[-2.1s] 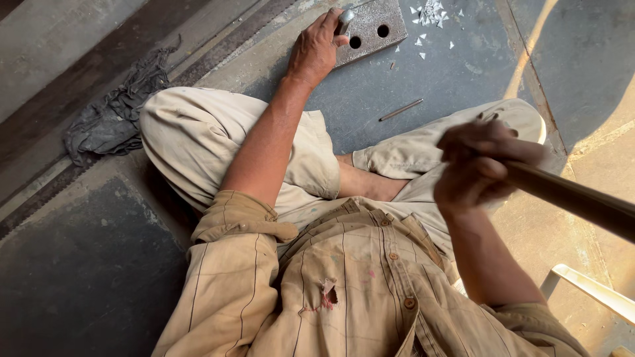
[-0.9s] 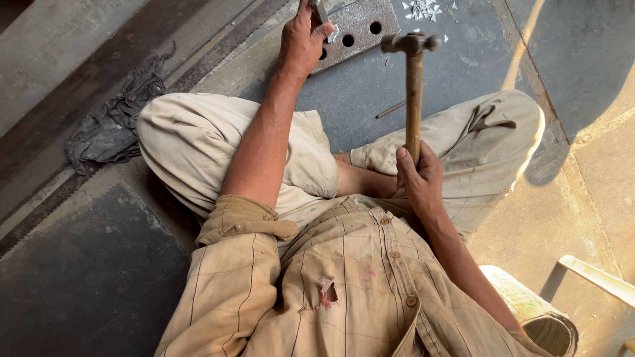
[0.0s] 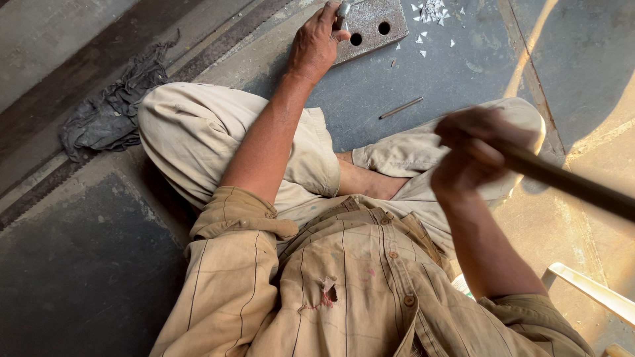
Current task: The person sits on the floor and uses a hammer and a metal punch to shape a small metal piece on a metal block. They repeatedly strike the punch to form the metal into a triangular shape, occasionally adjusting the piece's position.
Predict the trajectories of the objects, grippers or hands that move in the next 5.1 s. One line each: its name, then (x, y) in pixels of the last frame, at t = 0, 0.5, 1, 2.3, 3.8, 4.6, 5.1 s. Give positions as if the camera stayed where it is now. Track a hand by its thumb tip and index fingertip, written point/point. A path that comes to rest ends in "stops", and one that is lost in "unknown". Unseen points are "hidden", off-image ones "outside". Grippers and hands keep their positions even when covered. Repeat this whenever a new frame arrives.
wooden-handled ball-peen hammer: (580, 188) (403, 99) (426, 107) (411, 114) (384, 91) (385, 114) (388, 110)
steel punch: (340, 16) (330, 10) (332, 12) (330, 15) (327, 11) (332, 15) (341, 23)
left hand: (353, 30)/(343, 4) (345, 12)/outside (344, 25)/(335, 8) (337, 27)/(332, 13) (342, 16)/(330, 6) (339, 25)/(330, 18) (338, 27)/(339, 22)
right hand: (467, 120)/(449, 123) (402, 141)/(404, 156) (407, 146)/(408, 160) (397, 152)/(398, 167) (385, 131)/(391, 147) (383, 147)/(385, 162) (387, 145)/(388, 162)

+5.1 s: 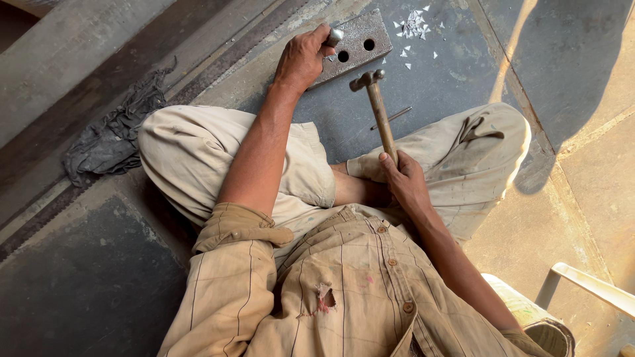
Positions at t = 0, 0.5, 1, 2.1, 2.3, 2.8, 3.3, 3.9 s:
wooden-handled ball-peen hammer: (381, 119) (596, 122) (382, 89) (377, 125) (379, 120) (564, 180) (382, 128) (357, 146)
steel punch: (331, 40) (333, 39) (336, 41) (321, 32) (324, 34) (330, 39) (321, 25) (343, 48)
small silvery sheet-metal piece: (331, 58) (331, 58) (331, 58) (331, 58) (331, 58) (331, 58) (331, 58) (361, 53)
left hand: (329, 44)/(329, 39) (332, 45)/(327, 39) (336, 47)/(331, 40) (327, 44)/(323, 33) (328, 45)/(322, 34) (332, 45)/(326, 39) (333, 32)/(322, 26) (348, 59)/(337, 41)
right hand: (383, 153)/(384, 170) (514, 146)/(509, 131) (381, 130)/(391, 141) (377, 155)/(379, 170) (380, 153)/(382, 170) (463, 146)/(445, 142) (380, 160)/(383, 174) (362, 167)/(369, 186)

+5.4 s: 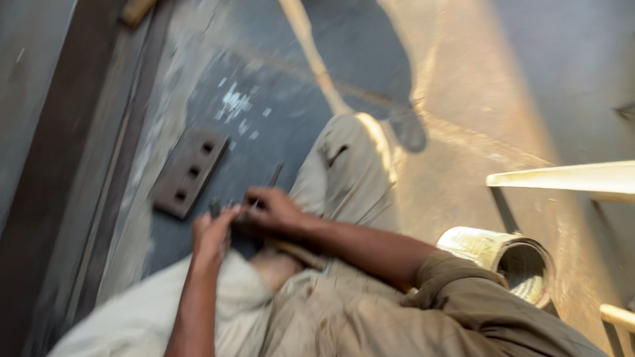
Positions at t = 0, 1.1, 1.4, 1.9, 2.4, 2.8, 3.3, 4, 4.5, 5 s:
wooden-handled ball-peen hammer: (283, 248) (283, 248) (283, 248) (283, 248) (283, 248) (283, 248) (264, 231) (238, 205) (239, 179) (191, 176)
steel punch: (214, 211) (224, 195) (214, 190) (169, 191) (153, 184) (185, 171) (162, 181) (171, 165) (177, 158) (182, 155)
small silvery sheet-metal piece: (236, 209) (244, 185) (225, 183) (178, 178) stops
left hand: (235, 207)/(231, 214) (238, 186)/(244, 187) (229, 181)/(229, 186) (181, 183)/(188, 193) (168, 175)/(167, 174) (196, 169)/(179, 169) (146, 174)/(147, 175) (181, 156)/(172, 156) (191, 155)/(181, 153) (195, 152)/(183, 153)
right hand: (244, 209)/(248, 206) (258, 180)/(263, 182) (254, 184)/(258, 187) (250, 191)/(257, 193) (250, 192)/(257, 194) (249, 190)/(257, 192) (266, 232)/(279, 216) (259, 206)/(266, 206) (272, 188)/(271, 179) (239, 176)/(245, 171)

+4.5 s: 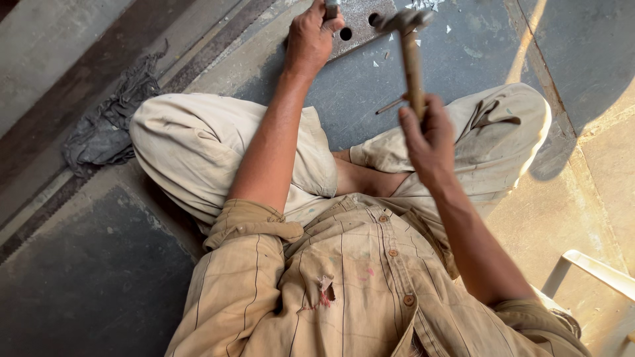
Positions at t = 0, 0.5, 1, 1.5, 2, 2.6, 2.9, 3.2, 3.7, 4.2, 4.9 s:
wooden-handled ball-peen hammer: (413, 74) (395, 34) (394, 112) (469, 45) (391, 66) (368, 138) (373, 136) (372, 136) (373, 129) (435, 56) (406, 61)
steel punch: (330, 11) (337, 11) (320, 4) (331, 8) (327, 5) (321, 22) (312, 10) outside (320, 2) (334, 7) outside
left hand: (346, 17)/(336, 8) (350, 17)/(339, 10) (335, 5)/(330, 5) (346, 15)/(336, 10) (344, 11)/(334, 8) (325, 32)/(316, 16) (318, 9)/(314, 2) outside (334, 8)/outside (341, 16)/(345, 7) (341, 6)/outside
right hand: (403, 109)/(405, 99) (394, 72)/(401, 72) (394, 138)/(396, 149) (441, 107)/(441, 103) (389, 100)/(395, 109) (366, 153)/(370, 164) (370, 152)/(372, 162) (370, 150)/(372, 162) (371, 149)/(374, 159) (423, 113)/(422, 110) (406, 102)/(415, 118)

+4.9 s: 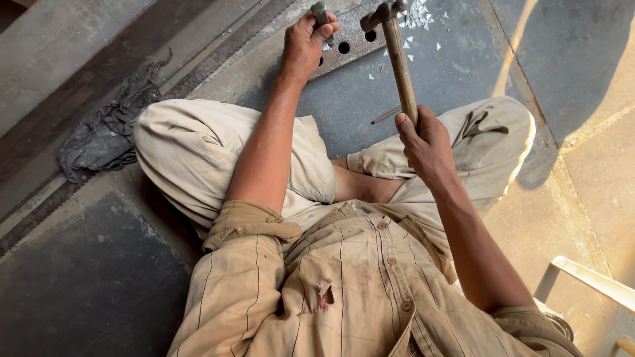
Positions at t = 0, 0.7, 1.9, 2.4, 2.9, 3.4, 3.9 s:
wooden-handled ball-peen hammer: (400, 71) (390, 57) (420, 51) (403, 51) (436, 48) (370, 106) (362, 138)
steel punch: (321, 17) (330, 22) (338, 21) (320, 13) (325, 20) (308, 12) (321, 33)
left hand: (336, 23)/(336, 16) (341, 28)/(337, 21) (343, 30)/(337, 23) (334, 16)/(331, 10) (338, 26)/(334, 20) (320, 11)/(321, 7) (325, 47)/(313, 27)
right hand: (398, 112)/(407, 128) (390, 100)/(401, 113) (409, 112)/(424, 89) (400, 105)/(418, 71) (415, 106)/(444, 68) (378, 141)/(378, 124) (365, 157)/(362, 152)

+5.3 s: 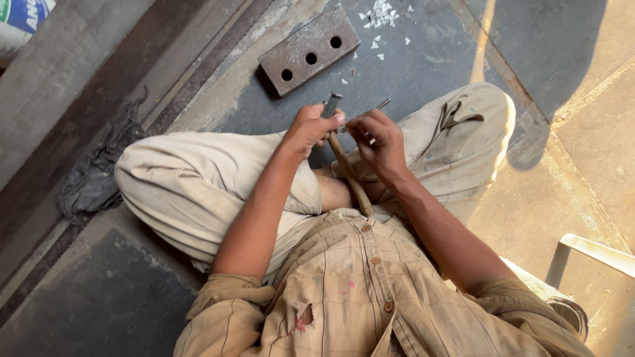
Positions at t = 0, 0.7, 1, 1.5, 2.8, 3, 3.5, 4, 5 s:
wooden-handled ball-peen hammer: (344, 165) (344, 165) (344, 165) (344, 165) (344, 165) (344, 165) (344, 165) (344, 165) (362, 120)
steel punch: (329, 108) (344, 109) (332, 104) (331, 102) (340, 94) (325, 85) (334, 92) (258, 65) (284, 34)
small silvery sheet-metal piece: (343, 124) (351, 124) (345, 125) (342, 124) (351, 109) (339, 103) (337, 117) (299, 53) (298, 55)
left hand: (342, 117)/(340, 119) (349, 116)/(344, 110) (343, 114)/(341, 109) (342, 111)/(341, 106) (346, 98)/(339, 91) (335, 86)/(326, 81) (335, 100)/(327, 96) (270, 63)/(270, 58) (296, 38)/(296, 33)
right hand: (351, 131)/(352, 127) (352, 121)/(354, 124) (359, 119)/(360, 122) (348, 127)/(349, 123) (359, 105)/(359, 106) (376, 91)/(375, 89) (341, 110)/(339, 111) (304, 53)/(301, 56) (363, 148)/(366, 155)

